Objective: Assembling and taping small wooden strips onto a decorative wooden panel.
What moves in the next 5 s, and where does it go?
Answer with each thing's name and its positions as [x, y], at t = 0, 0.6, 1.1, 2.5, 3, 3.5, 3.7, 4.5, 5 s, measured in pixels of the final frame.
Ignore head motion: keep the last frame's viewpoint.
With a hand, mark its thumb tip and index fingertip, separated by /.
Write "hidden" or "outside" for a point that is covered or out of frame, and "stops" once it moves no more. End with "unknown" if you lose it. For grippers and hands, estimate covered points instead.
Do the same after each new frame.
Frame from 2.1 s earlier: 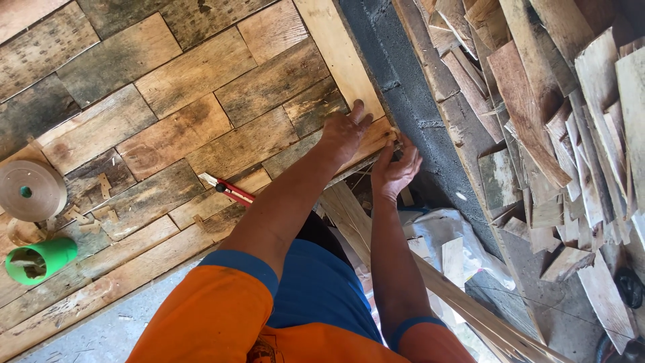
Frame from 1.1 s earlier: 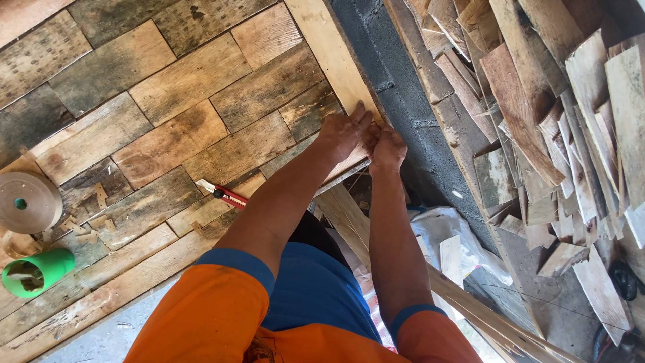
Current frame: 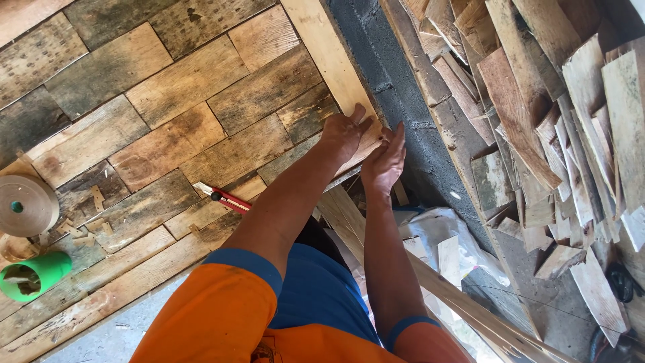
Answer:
small brown paper tape piece: [384, 132] [382, 123] [379, 121] hidden [378, 107] hidden hidden hidden hidden
left hand: [343, 140]/[371, 116] [350, 143]/[374, 116] [343, 137]/[370, 115] [340, 131]/[363, 102] [340, 133]/[367, 97] [335, 161]/[340, 124] [296, 223]/[296, 209] [219, 311]/[216, 307] [202, 324]/[199, 319]
right hand: [388, 143]/[403, 123] [378, 148]/[383, 119] [387, 150]/[386, 121] [375, 141]/[381, 110] [355, 192]/[372, 170] [347, 238]/[345, 239] [344, 238]/[345, 240] [155, 235]/[152, 232] [159, 221]/[148, 213]

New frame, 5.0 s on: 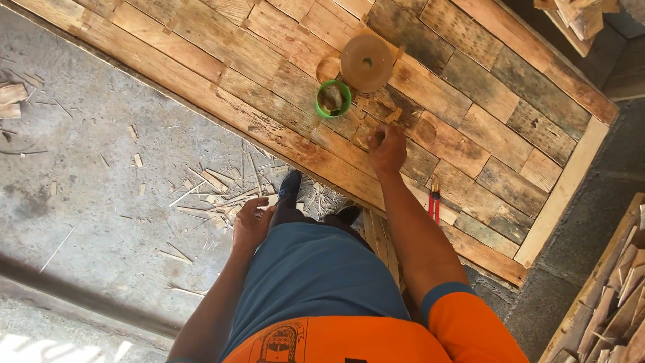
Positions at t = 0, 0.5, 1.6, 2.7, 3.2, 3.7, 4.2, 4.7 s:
small brown paper tape piece: [375, 141] [364, 137] [346, 103] [345, 89] [360, 82] [361, 82] [363, 83] [357, 92]
brownish wet sponge: [332, 98] [332, 98] [332, 98] [335, 102] [342, 95] [346, 95] [348, 97] [346, 102]
left hand: [274, 209]/[267, 200] [325, 161]/[328, 157] [334, 115]/[329, 109] [337, 119]/[327, 99] [337, 110]/[332, 91] [332, 104]/[335, 100] [340, 103]/[331, 85] [336, 102]/[347, 88]
right hand: [369, 138]/[378, 129] [362, 136]/[365, 138] [353, 106]/[356, 103] [347, 96]/[350, 92] [363, 90]/[364, 88] [365, 90]/[367, 87] [362, 88]/[366, 86] [358, 95]/[361, 94]

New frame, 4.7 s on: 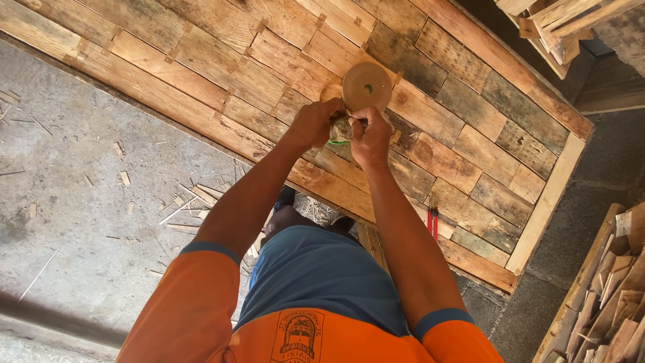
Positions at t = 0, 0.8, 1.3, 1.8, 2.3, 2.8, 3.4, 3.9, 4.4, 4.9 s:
small brown paper tape piece: [351, 116] [348, 115] [350, 116] [340, 123] [337, 122] [343, 125] [344, 120] [346, 125] [343, 123] [344, 132]
left hand: [330, 125]/[341, 112] [332, 121]/[327, 118] [331, 120]/[327, 118] [339, 123]/[338, 123] [336, 123]/[335, 125] [327, 123]/[323, 103] [347, 119]/[333, 109] [335, 118]/[329, 114] [346, 120]/[331, 113] [340, 127]/[336, 122]
right hand: [352, 119]/[355, 118] [352, 119]/[354, 117] [354, 121]/[354, 119] [348, 124]/[342, 125] [342, 127]/[344, 126] [346, 125]/[350, 131] [350, 122]/[352, 127] [353, 129]/[357, 134] stops

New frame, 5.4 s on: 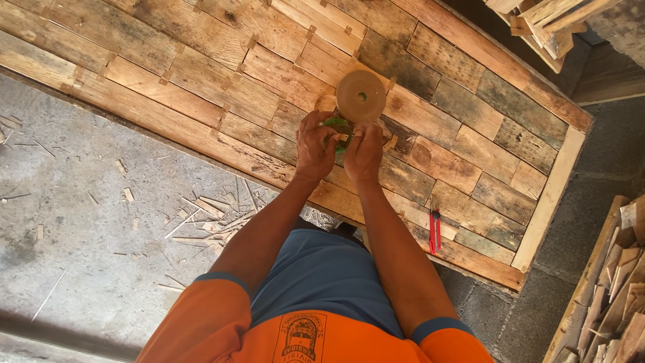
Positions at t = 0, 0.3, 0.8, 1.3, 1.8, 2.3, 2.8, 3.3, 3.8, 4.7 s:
small brown paper tape piece: [341, 137] [334, 131] [335, 134] [327, 132] [331, 134] [369, 147] [434, 196] [469, 249] [454, 229] [443, 221]
left hand: [337, 138]/[335, 137] [330, 131]/[327, 133] [330, 131]/[326, 133] [327, 132]/[324, 133] [326, 136]/[325, 136] [370, 145]/[367, 145] [439, 192]/[436, 190] [435, 239]/[435, 232] [427, 236]/[434, 226] [426, 242]/[439, 232]
right hand: [358, 133]/[355, 130] [336, 135]/[349, 125] [344, 134]/[347, 127] [334, 131]/[346, 128] [341, 135]/[347, 129] [373, 150]/[374, 144] [434, 198]/[433, 196] [469, 241]/[468, 242] [456, 230]/[456, 229] [450, 220]/[447, 218]

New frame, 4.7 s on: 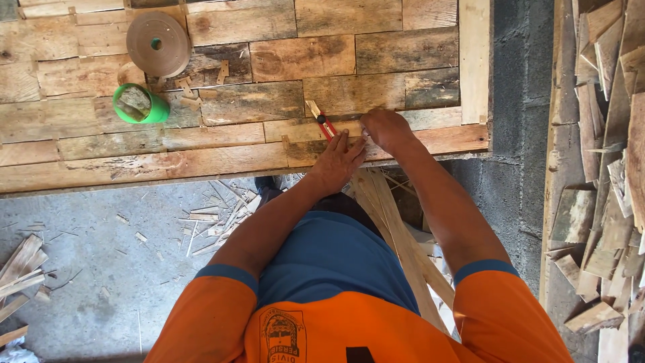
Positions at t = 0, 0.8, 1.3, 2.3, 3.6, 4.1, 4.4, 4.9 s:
left hand: [352, 170]/[364, 150] [350, 170]/[364, 148] [349, 174]/[365, 150] [345, 179]/[355, 150] [298, 180]/[286, 147] [295, 178]/[283, 146] [291, 173]/[276, 135] [291, 174]/[276, 134]
right hand: [371, 129]/[368, 128] [361, 132]/[374, 121] [364, 127]/[377, 120] [367, 149]/[376, 124] [287, 140]/[302, 133] [298, 126]/[310, 125] [307, 130]/[312, 123] [330, 132]/[342, 118]

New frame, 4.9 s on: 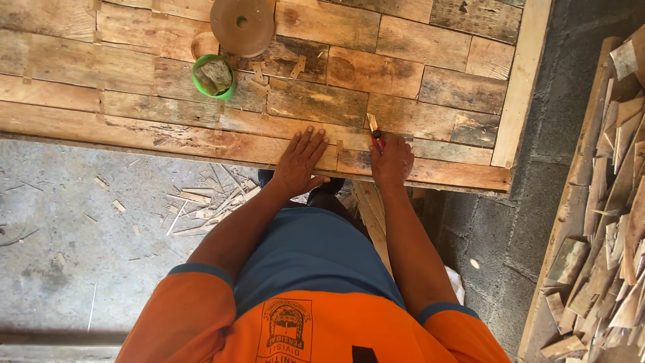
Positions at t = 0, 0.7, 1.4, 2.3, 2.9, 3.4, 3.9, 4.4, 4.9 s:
small brown paper tape piece: [298, 67] [298, 67] [298, 67] [298, 67] [298, 67] [298, 67] [305, 104] [246, 122] [230, 108]
left hand: [329, 179]/[325, 138] [298, 191]/[282, 151] [268, 199]/[243, 173] [273, 189]/[252, 162] [266, 169]/[251, 150] [267, 172]/[254, 153] [275, 151]/[266, 134] [261, 119]/[268, 121] [241, 108]/[240, 106]
right hand: [371, 148]/[386, 138] [348, 132]/[352, 121] [329, 108]/[324, 88] [329, 110]/[328, 103] [326, 110]/[324, 95] [338, 105]/[335, 100] [317, 105]/[324, 98] [272, 120]/[274, 107] [262, 103]/[269, 104]

